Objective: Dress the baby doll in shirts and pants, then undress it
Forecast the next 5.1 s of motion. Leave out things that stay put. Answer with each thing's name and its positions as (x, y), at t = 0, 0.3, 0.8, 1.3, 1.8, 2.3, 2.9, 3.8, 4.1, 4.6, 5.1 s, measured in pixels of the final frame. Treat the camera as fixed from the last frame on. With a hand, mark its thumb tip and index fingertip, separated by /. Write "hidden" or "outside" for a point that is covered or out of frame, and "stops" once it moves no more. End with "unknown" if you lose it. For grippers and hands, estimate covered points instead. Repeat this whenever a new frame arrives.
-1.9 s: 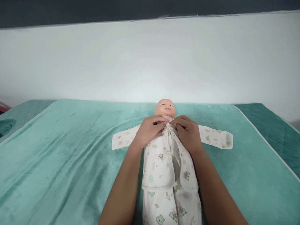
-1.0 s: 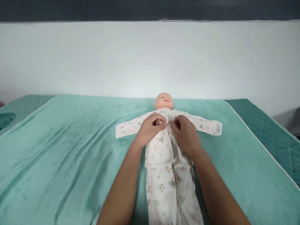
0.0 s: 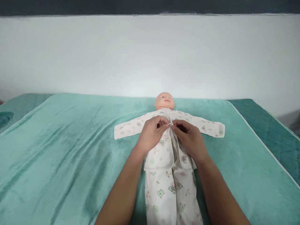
left hand: (170, 123)/(169, 126) (169, 125)/(168, 128) (169, 126)/(169, 126) (173, 143)/(168, 144) (173, 139)/(169, 142) (175, 138)/(170, 141) (176, 140)/(169, 142) (175, 141)/(177, 130) (174, 141)/(178, 130) (172, 145)/(176, 131) (165, 121)/(168, 113)
right hand: (173, 126)/(170, 125) (171, 129)/(170, 126) (171, 133)/(169, 124) (175, 140)/(182, 147) (175, 138)/(183, 146) (174, 135)/(178, 144) (172, 135)/(177, 143) (172, 135)/(175, 142) (172, 140)/(174, 142) (172, 139)/(173, 140) (178, 128)/(176, 121)

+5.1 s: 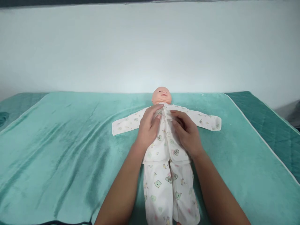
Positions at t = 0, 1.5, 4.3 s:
left hand: (160, 115)/(164, 107) (133, 162)/(130, 150) unknown
right hand: (174, 122)/(171, 115) (200, 173)/(201, 155) unknown

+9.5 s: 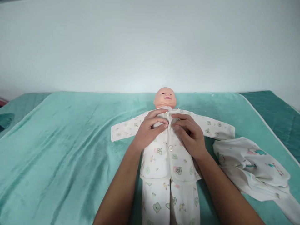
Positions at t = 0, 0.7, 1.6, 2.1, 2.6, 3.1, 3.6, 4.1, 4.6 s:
patterned button-up baby shirt: (169, 142) (169, 142) (170, 141) (170, 142) (169, 142) (170, 142) (170, 141) (169, 142) (176, 143)
left hand: (168, 124)/(169, 126) (170, 129)/(170, 128) (172, 152)/(169, 148) (172, 150)/(168, 149) (171, 151)/(168, 149) (170, 150)/(166, 150) (170, 149)/(170, 148) (165, 145)/(162, 145) (154, 122)/(151, 118)
right hand: (177, 127)/(172, 128) (178, 136)/(170, 129) (173, 144)/(174, 146) (173, 147)/(172, 147) (171, 150)/(171, 150) (172, 150)/(172, 150) (173, 148)/(172, 144) (171, 152)/(168, 139) (175, 147)/(171, 147)

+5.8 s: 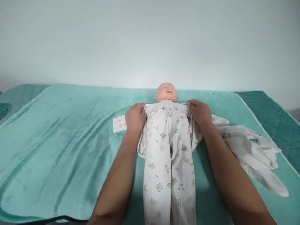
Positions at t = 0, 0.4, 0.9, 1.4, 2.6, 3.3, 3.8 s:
patterned button-up baby shirt: (193, 130) (141, 137) (141, 134) (142, 132) (145, 133) (193, 132) (197, 134)
left hand: (141, 109)/(145, 105) (146, 114)/(155, 107) (139, 114)/(146, 106) (133, 113)/(138, 106) (142, 113)/(143, 110) (142, 114)/(143, 103) (188, 114)/(188, 115)
right hand: (192, 105)/(187, 103) (182, 109)/(178, 103) (145, 114)/(147, 112) (145, 117)/(144, 112) (164, 102)/(159, 100) (194, 109)/(190, 105) (193, 108)/(192, 109)

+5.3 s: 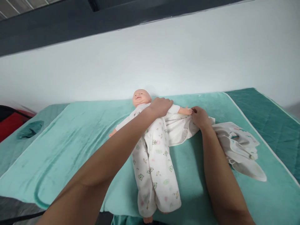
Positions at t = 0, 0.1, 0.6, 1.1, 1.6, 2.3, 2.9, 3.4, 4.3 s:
baby doll: (142, 102) (141, 102) (154, 102) (154, 108) stops
patterned baby pants: (155, 162) (155, 162) (155, 162) (155, 156) (155, 158) (155, 166) (156, 164) (159, 170) (157, 163)
left hand: (164, 108)/(169, 107) (165, 108)/(170, 105) (179, 114)/(182, 109) (147, 113)/(150, 111) (151, 122)/(147, 119) (147, 123)/(146, 123) (142, 124)/(142, 123) (146, 148)/(143, 148) (145, 148)/(144, 150)
right hand: (191, 112)/(188, 112) (192, 111)/(189, 109) (195, 106)/(193, 98) (165, 114)/(163, 111) (156, 124)/(157, 113) (159, 126)/(166, 131) (164, 141)/(171, 139) (166, 135)/(176, 140) (168, 141)/(171, 143)

